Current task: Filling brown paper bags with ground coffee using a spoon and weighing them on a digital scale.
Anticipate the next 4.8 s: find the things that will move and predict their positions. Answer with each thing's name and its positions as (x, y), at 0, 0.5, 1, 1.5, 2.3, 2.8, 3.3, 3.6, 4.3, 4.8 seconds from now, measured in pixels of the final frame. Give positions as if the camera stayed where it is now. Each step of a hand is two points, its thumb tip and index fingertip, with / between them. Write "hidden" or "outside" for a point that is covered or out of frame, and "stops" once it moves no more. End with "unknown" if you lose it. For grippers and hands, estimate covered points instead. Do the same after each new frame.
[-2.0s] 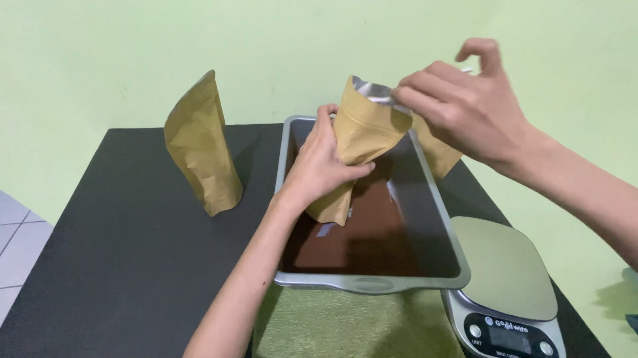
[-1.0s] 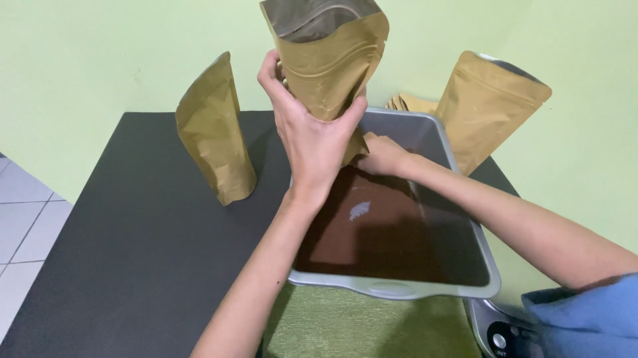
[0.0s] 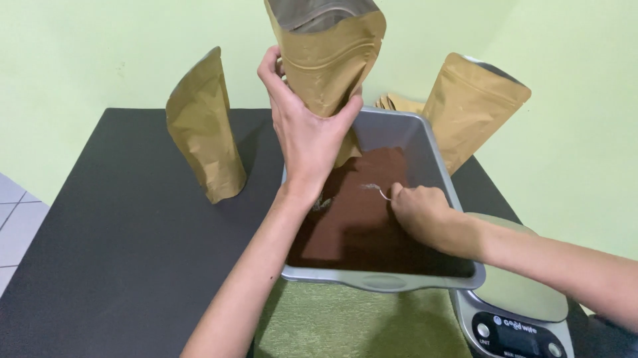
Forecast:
brown paper pouch: (326, 78) (324, 79) (321, 76) (345, 87) (356, 132) (370, 146) (360, 136) (346, 96) (327, 83) (331, 85)
white plastic spoon: (385, 195) (390, 198) (365, 218) (336, 240) (407, 203) (467, 88) (451, 57) (409, 235) (363, 149) (353, 192)
left hand: (358, 95)/(283, 50) (356, 94)/(279, 51) (353, 92)/(273, 47) (372, 102)/(305, 52) (373, 147)/(337, 102) (379, 166)/(356, 118) (376, 153)/(345, 108) (367, 115)/(313, 69) (358, 95)/(286, 54) (360, 98)/(294, 58)
right hand: (406, 206)/(404, 203) (408, 191)/(393, 180) (359, 152)/(354, 155) (357, 228)/(347, 239) (442, 195)/(439, 203) (499, 89)/(506, 99) (499, 64)/(496, 68) (435, 213)/(426, 219) (377, 148)/(369, 143) (377, 208)/(367, 197)

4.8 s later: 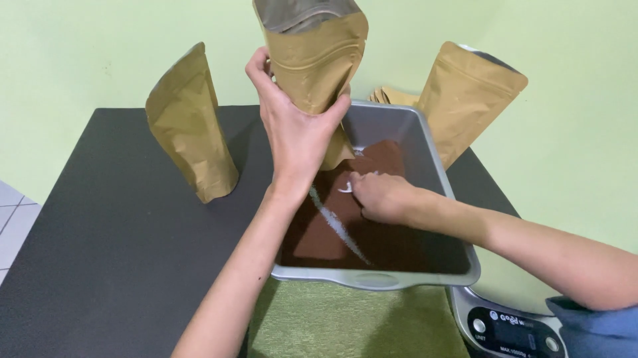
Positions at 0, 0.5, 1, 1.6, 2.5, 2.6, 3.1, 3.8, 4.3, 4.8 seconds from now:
brown paper pouch: (315, 80) (314, 81) (319, 85) (323, 86) (340, 113) (341, 117) (355, 138) (339, 106) (320, 78) (319, 79)
white plastic spoon: (347, 188) (383, 190) (392, 212) (405, 242) (363, 227) (378, 215) (474, 81) (449, 47) (379, 151) (330, 224)
left hand: (346, 92)/(275, 52) (345, 92)/(276, 54) (348, 97)/(284, 58) (352, 98)/(287, 58) (362, 128)/(312, 76) (362, 133)/(314, 81) (371, 154)/(339, 111) (364, 122)/(312, 78) (348, 96)/(276, 49) (347, 94)/(276, 51)
right hand: (371, 204)/(361, 192) (397, 174)/(395, 179) (391, 136)/(389, 139) (428, 223)/(421, 234) (374, 215)/(374, 218) (392, 203)/(390, 206) (493, 77)/(511, 92) (483, 50)/(481, 54) (360, 146)/(353, 140) (352, 217)/(338, 227)

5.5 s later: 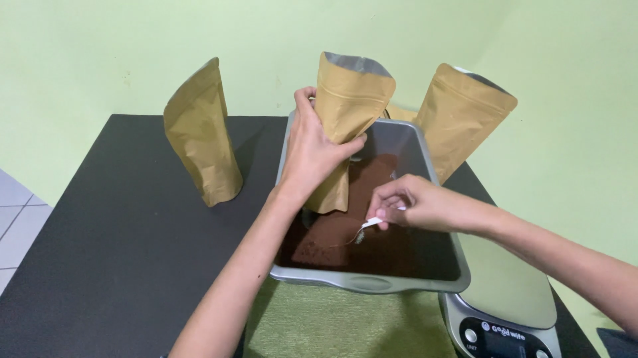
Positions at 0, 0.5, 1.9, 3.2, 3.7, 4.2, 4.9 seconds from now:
brown paper pouch: (343, 125) (350, 138) (337, 116) (344, 122) (348, 136) (366, 148) (339, 112)
white plastic spoon: (365, 226) (443, 142) (399, 179) (349, 232) (436, 137) (412, 103) (384, 162)
left hand: (364, 142)/(320, 94) (369, 153)/(333, 109) (359, 130)/(310, 83) (363, 137)/(317, 89) (367, 148)/(330, 107) (379, 170)/(356, 120) (358, 128)/(309, 80)
right hand: (375, 216)/(373, 225) (474, 139)/(463, 150) (401, 159)/(401, 163) (357, 222)/(355, 231) (466, 129)/(457, 141) (434, 94)/(424, 97) (405, 169)/(402, 160)

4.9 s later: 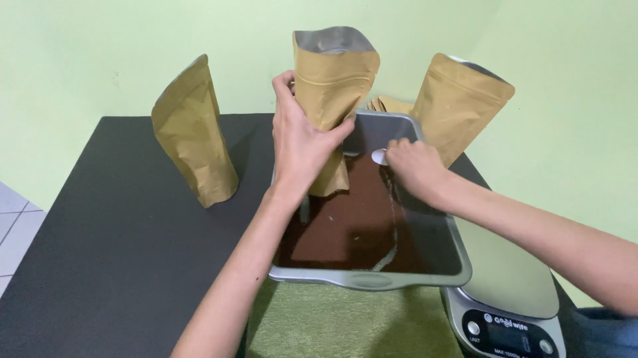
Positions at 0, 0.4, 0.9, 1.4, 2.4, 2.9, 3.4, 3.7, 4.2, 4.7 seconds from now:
brown paper pouch: (332, 106) (325, 96) (337, 111) (342, 119) (354, 131) (329, 102) (328, 103) (331, 105) (335, 107) (337, 113)
white plastic spoon: (382, 156) (348, 201) (337, 255) (362, 220) (397, 74) (411, 130) (398, 190) (390, 204) (329, 236) (335, 248)
left hand: (352, 122)/(300, 75) (350, 113)/(290, 66) (358, 128)/(310, 80) (359, 136)/(318, 87) (370, 148)/(338, 103) (354, 116)/(302, 77) (353, 116)/(302, 77) (353, 117)/(304, 79) (356, 118)/(307, 81) (357, 127)/(311, 81)
right hand: (403, 162)/(399, 153) (370, 206)/(363, 202) (346, 251)/(342, 255) (375, 213)/(374, 220) (435, 65)/(418, 75) (460, 121)/(439, 116) (421, 170)/(414, 177) (420, 191)/(404, 190) (360, 228)/(344, 233) (335, 242)/(339, 249)

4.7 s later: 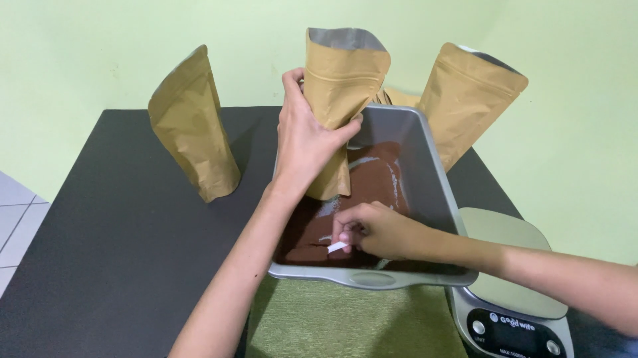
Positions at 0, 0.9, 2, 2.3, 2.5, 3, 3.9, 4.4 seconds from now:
brown paper pouch: (339, 107) (347, 126) (325, 82) (311, 80) (313, 80) (345, 108) (358, 138) (338, 103)
white plastic spoon: (336, 247) (451, 121) (370, 154) (337, 178) (329, 216) (346, 238) (432, 82) (404, 119)
left hand: (360, 123)/(312, 74) (368, 139)/(329, 96) (355, 98)/(288, 51) (342, 89)/(269, 48) (345, 89)/(273, 49) (364, 126)/(319, 75) (372, 157)/(347, 109) (360, 121)/(313, 74)
right hand: (336, 240)/(340, 247) (481, 116)/(471, 130) (397, 158)/(390, 154) (360, 176)/(357, 183) (349, 208)/(341, 219) (353, 233)/(352, 239) (457, 78)/(452, 90) (437, 153)/(432, 127)

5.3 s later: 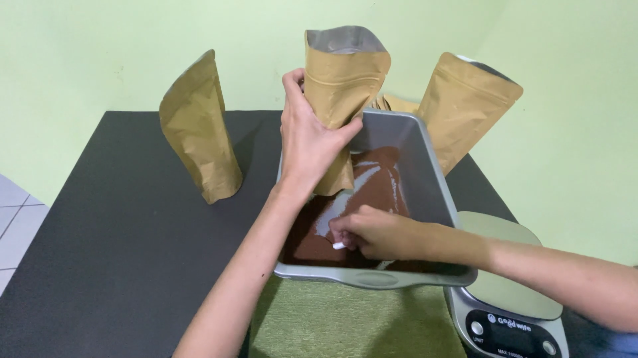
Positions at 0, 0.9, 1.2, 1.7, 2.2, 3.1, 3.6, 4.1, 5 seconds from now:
brown paper pouch: (339, 105) (339, 119) (345, 131) (362, 143) (356, 132) (400, 349) (427, 343) (609, 336) (577, 224)
white plastic spoon: (339, 245) (390, 206) (442, 145) (454, 131) (469, 116) (507, 281) stops
left hand: (359, 122)/(312, 74) (361, 133)/(320, 87) (366, 143)/(332, 101) (376, 162)/(353, 114) (374, 147)/(342, 102) outside/(367, 286) outside/(387, 349) outside/(407, 354) (362, 349)/(358, 343)
right hand: (360, 245)/(346, 245) (405, 199)/(399, 209) (472, 140)/(466, 155) (436, 88)/(420, 96) (513, 125)/(514, 114) outside/(428, 344) outside/(454, 357) outside outside

